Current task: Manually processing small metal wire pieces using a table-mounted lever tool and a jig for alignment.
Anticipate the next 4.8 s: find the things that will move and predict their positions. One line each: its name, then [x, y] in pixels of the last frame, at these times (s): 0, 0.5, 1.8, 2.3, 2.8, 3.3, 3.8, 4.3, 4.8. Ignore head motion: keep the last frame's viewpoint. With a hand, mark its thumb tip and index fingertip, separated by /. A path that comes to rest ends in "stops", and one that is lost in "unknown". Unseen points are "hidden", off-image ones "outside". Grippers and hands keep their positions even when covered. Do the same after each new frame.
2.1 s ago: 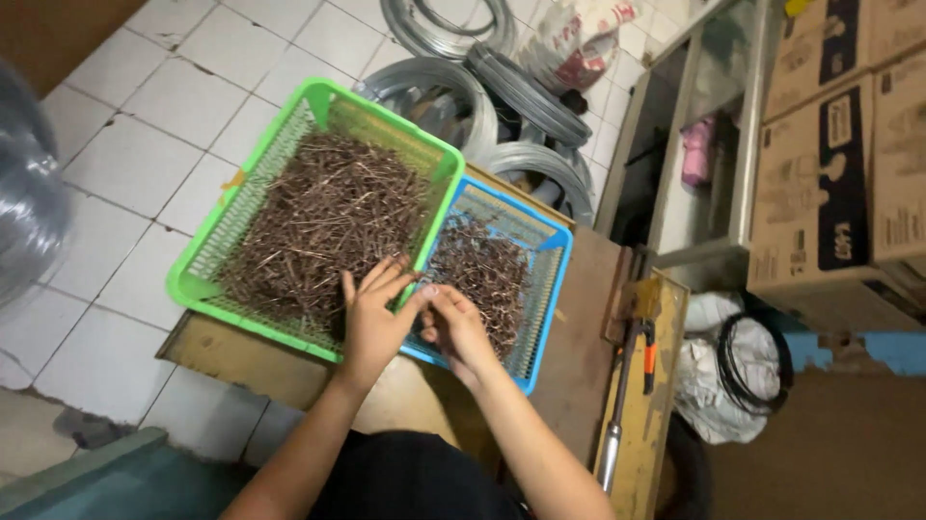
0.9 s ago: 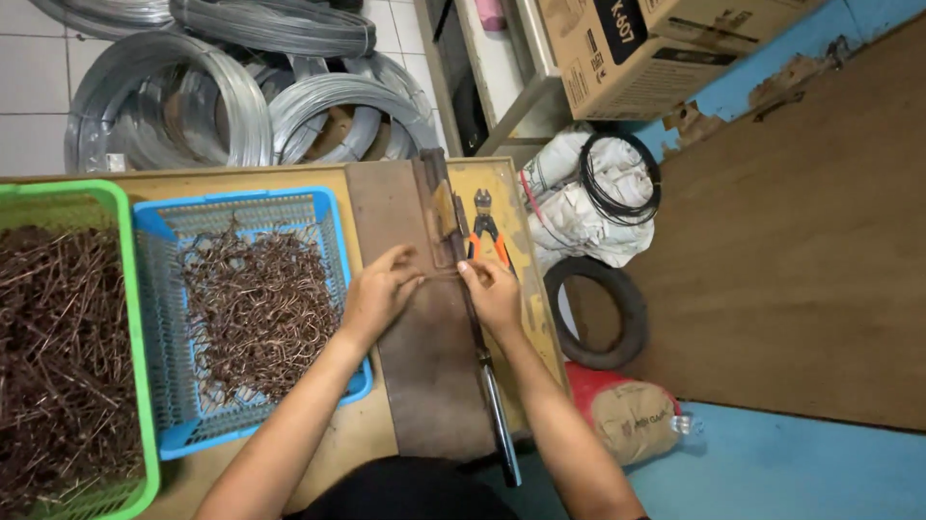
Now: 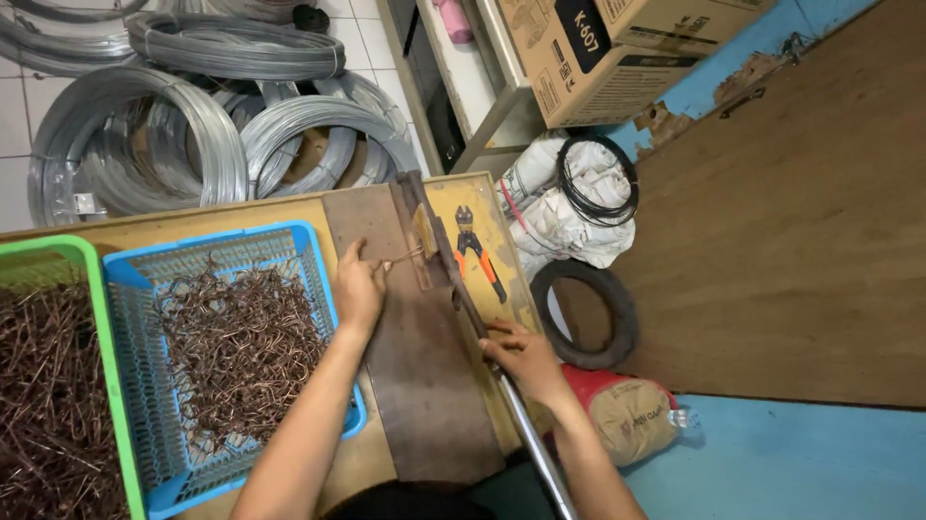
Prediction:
metal lever with chrome handle: [483, 337] [482, 335] [466, 346] [468, 345] [467, 339] stops
left hand: [387, 265]/[387, 264] [390, 260]/[389, 258] [418, 241]/[415, 237] [423, 241]/[420, 239] [419, 244]/[419, 238] [415, 246]/[423, 244] [416, 250]/[428, 242] [421, 242]/[421, 235] [421, 242]/[420, 235]
right hand: [479, 345]/[482, 354] [475, 343]/[478, 354] [462, 335]/[454, 351] [466, 301]/[468, 357] [464, 307]/[465, 361] [465, 314]/[467, 361] [465, 320]/[465, 362] [460, 321]/[457, 371] [460, 322]/[458, 372]

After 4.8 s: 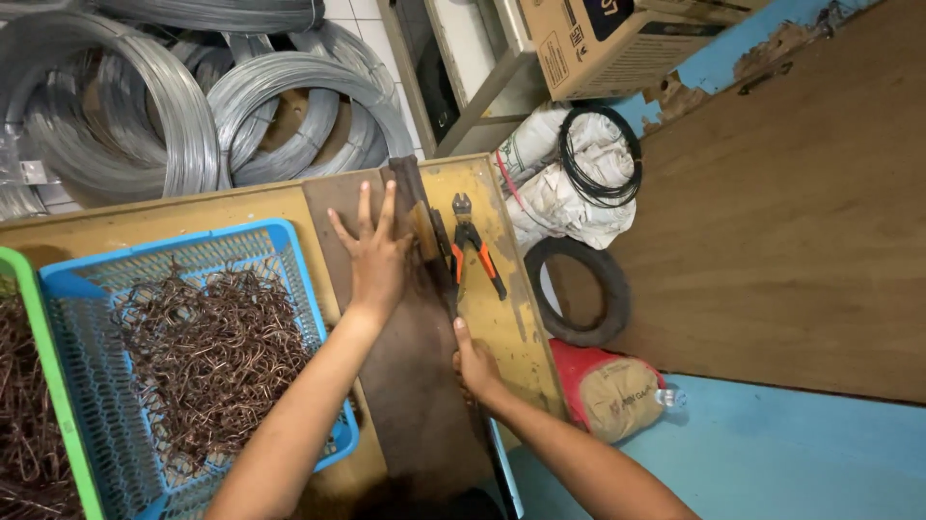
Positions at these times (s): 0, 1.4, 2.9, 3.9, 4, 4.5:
metal lever with chrome handle: [459, 344] [495, 346] [466, 364] [421, 392] stops
short copper wire piece: hidden [420, 261] [403, 321] [247, 388] hidden hidden
left hand: [415, 240]/[414, 232] [415, 260]/[414, 255] [396, 331]/[394, 322] [233, 418]/[227, 408] [230, 417]/[235, 396] outside
right hand: [456, 323]/[453, 374] [478, 326]/[495, 338] [458, 352]/[473, 345] [268, 377]/[276, 357] [268, 370]/[273, 356] [95, 474]/[66, 464]

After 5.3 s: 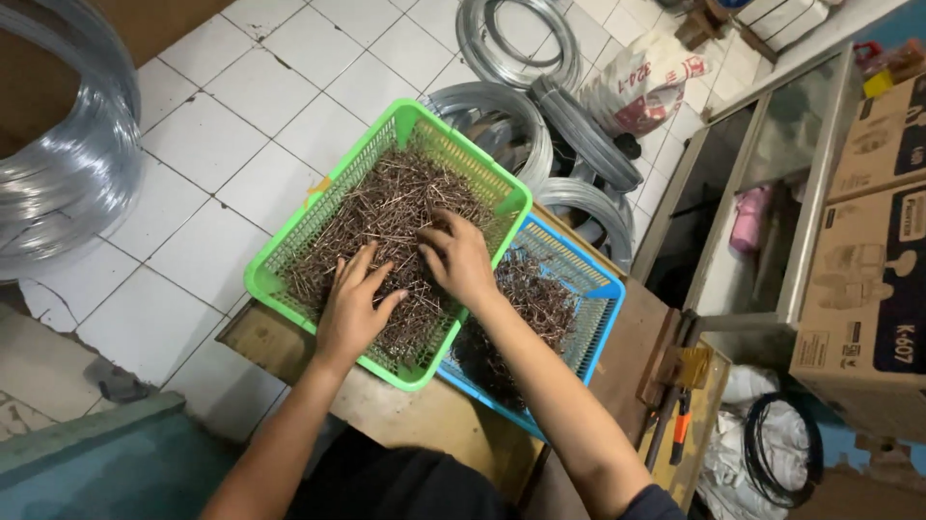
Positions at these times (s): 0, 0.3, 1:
left hand: [408, 293]/[392, 264] [412, 297]/[391, 257] [467, 294]/[471, 285]
right hand: [423, 249]/[417, 232] [416, 258]/[413, 252] [488, 287]/[486, 292]

